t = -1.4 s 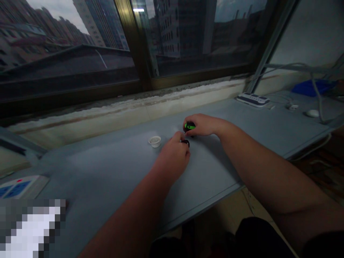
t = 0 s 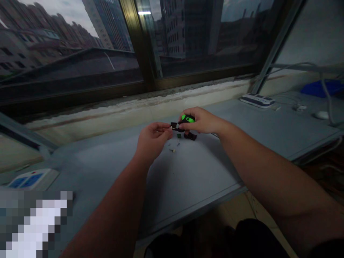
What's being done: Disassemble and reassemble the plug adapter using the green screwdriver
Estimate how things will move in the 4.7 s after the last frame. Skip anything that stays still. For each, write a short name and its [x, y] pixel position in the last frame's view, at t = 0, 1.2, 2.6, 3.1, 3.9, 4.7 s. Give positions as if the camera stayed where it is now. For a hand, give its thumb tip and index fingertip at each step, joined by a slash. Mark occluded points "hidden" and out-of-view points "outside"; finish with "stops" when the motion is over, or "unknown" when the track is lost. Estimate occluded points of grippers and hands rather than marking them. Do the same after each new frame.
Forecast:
green and black screwdriver: [188, 119] [190, 124] [203, 126] [203, 126] [202, 125] [197, 125]
black plug housing half: [175, 126] [187, 143] stops
white round socket piece: hidden [157, 140] [161, 134] [161, 132] [171, 131] [150, 140]
left hand: [174, 130]/[170, 128] [158, 153]/[156, 156] [166, 138]/[167, 131] [166, 136]/[165, 133] [176, 140]/[172, 136] [156, 144]/[150, 142]
right hand: [179, 128]/[179, 126] [186, 131]/[188, 129] [197, 127]/[194, 120] [197, 127]/[194, 121] [196, 127]/[194, 122] [193, 124]/[190, 119]

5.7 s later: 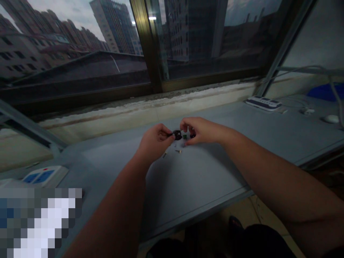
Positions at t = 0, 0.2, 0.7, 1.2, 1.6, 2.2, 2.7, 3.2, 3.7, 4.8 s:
black plug housing half: [177, 135] [164, 128] [164, 131] [169, 133] [171, 134] [176, 134] [178, 137] [166, 129] [170, 131] [172, 132]
small green plastic insert: [185, 137] hidden hidden hidden hidden hidden hidden [180, 138] [182, 129] [175, 129]
left hand: [175, 138]/[169, 136] [166, 131]/[159, 130] [168, 133]/[166, 127] [170, 138]/[171, 128] [173, 140]/[173, 128] [180, 145]/[184, 134] [185, 141]/[185, 134] [170, 128]/[170, 124] [175, 131]/[172, 128] [179, 133]/[176, 127]
right hand: [186, 145]/[181, 135] [187, 146]/[183, 145] [187, 145]/[185, 148] [188, 147]/[184, 150] [186, 145]/[184, 148] [182, 136]/[178, 138] [181, 139]/[185, 133] [185, 140]/[177, 140] [183, 132]/[183, 128] [175, 132]/[178, 130]

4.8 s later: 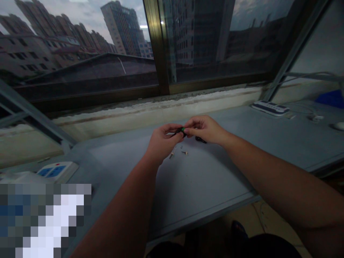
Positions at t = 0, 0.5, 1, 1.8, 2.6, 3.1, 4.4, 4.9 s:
black plug housing half: [179, 133] [181, 133] [171, 130] [168, 127] [179, 126] [182, 128] stops
small green plastic insert: [183, 130] [183, 128] [171, 124] hidden [174, 126] [176, 129] hidden hidden
metal plug prong: [171, 156] [171, 156] [171, 156] [178, 133] [186, 125] [186, 126] stops
left hand: [186, 134]/[184, 128] [186, 132]/[183, 127] [173, 124]/[167, 123] [165, 122]/[166, 120] [180, 128]/[177, 121] [184, 131]/[180, 125] [182, 129]/[178, 125] [181, 129]/[178, 126]
right hand: [183, 133]/[185, 131] [183, 130]/[186, 132] [183, 132]/[182, 132] [183, 136]/[178, 135] [187, 121]/[188, 119] [186, 121]/[191, 122] [187, 129]/[187, 126] [185, 128]/[186, 126]

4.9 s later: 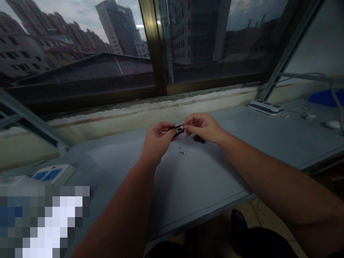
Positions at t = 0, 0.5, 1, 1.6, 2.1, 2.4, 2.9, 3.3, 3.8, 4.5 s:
black plug housing half: [177, 130] [177, 132] [178, 133] [178, 133] [170, 131] [171, 132] [172, 131] [172, 131] [170, 131] [169, 131]
metal plug prong: [182, 128] [181, 130] [181, 131] [181, 131] [174, 126] [174, 128] [176, 127] [178, 125] hidden hidden
metal plug prong: [183, 153] [183, 153] [183, 153] [183, 153] [181, 151] [180, 149] [183, 128] [181, 129] stops
left hand: [179, 130]/[176, 127] [180, 131]/[175, 129] [180, 132]/[175, 130] [181, 132]/[176, 130] [170, 130]/[165, 128] [172, 131]/[166, 129] [172, 129]/[168, 128] [173, 130]/[170, 128] [179, 132]/[169, 129] [178, 133]/[166, 132]
right hand: [183, 129]/[184, 126] [182, 131]/[187, 129] [180, 133]/[185, 128] [180, 133]/[184, 129] [183, 156]/[178, 151] [186, 151]/[179, 152] [183, 129]/[184, 126] [182, 131]/[182, 127] [182, 134]/[182, 130] [180, 135]/[182, 131]

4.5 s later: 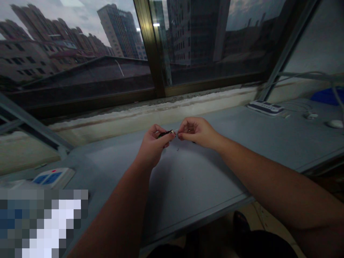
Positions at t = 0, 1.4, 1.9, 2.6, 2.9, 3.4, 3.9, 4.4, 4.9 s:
black plug cover half: [197, 141] [197, 141] [197, 141] [197, 141] [197, 141] [197, 141] [197, 141] [196, 139] [192, 133]
left hand: [176, 135]/[164, 135] [176, 135]/[163, 133] [176, 136]/[164, 133] [176, 134]/[163, 133] [176, 135]/[163, 134] [178, 138]/[165, 135] [174, 132]/[169, 128] [173, 133]/[170, 130] [176, 133]/[171, 130]
right hand: [178, 138]/[180, 133] [180, 135]/[179, 135] [181, 135]/[180, 135] [182, 134]/[180, 134] [183, 129]/[181, 128] [176, 138]/[179, 135] [192, 132]/[191, 130] [198, 143]/[194, 136] [194, 137]/[189, 132]

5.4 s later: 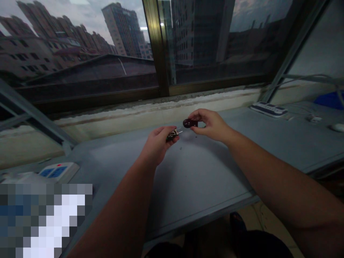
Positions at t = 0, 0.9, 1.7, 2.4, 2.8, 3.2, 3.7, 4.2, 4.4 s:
black plug housing half: [172, 135] [178, 141] [180, 140] [170, 133] [169, 130] [168, 128] [168, 134] [172, 137] [177, 139]
black plug cover half: [190, 123] [180, 137] [181, 136] [169, 131] [167, 129] [168, 127] [168, 133] [172, 136] [177, 138]
metal plug prong: [177, 131] [188, 133] [184, 129] [180, 125] [180, 123] [173, 122] [165, 121] [168, 124] [176, 126]
metal plug prong: [180, 133] [189, 136] [185, 132] [180, 128] [180, 125] [175, 123] [168, 121] [171, 124] [179, 126]
small screw: [181, 148] [181, 148] [181, 148] [181, 148] [180, 149] [182, 141] [191, 130] [188, 128] [185, 130]
left hand: [177, 127]/[176, 129] [182, 132]/[184, 133] [183, 139]/[185, 134] [179, 132]/[178, 126] [178, 130]/[177, 123] [169, 121]/[170, 122] [170, 125]/[170, 129] [177, 130]/[174, 130] [180, 128]/[181, 132]
right hand: [191, 130]/[189, 121] [184, 142]/[178, 137] [185, 142]/[180, 134] [189, 142]/[186, 139] [185, 150]/[180, 151] [185, 142]/[184, 143] [190, 132]/[192, 129] [188, 130]/[189, 127] [186, 133]/[185, 129]

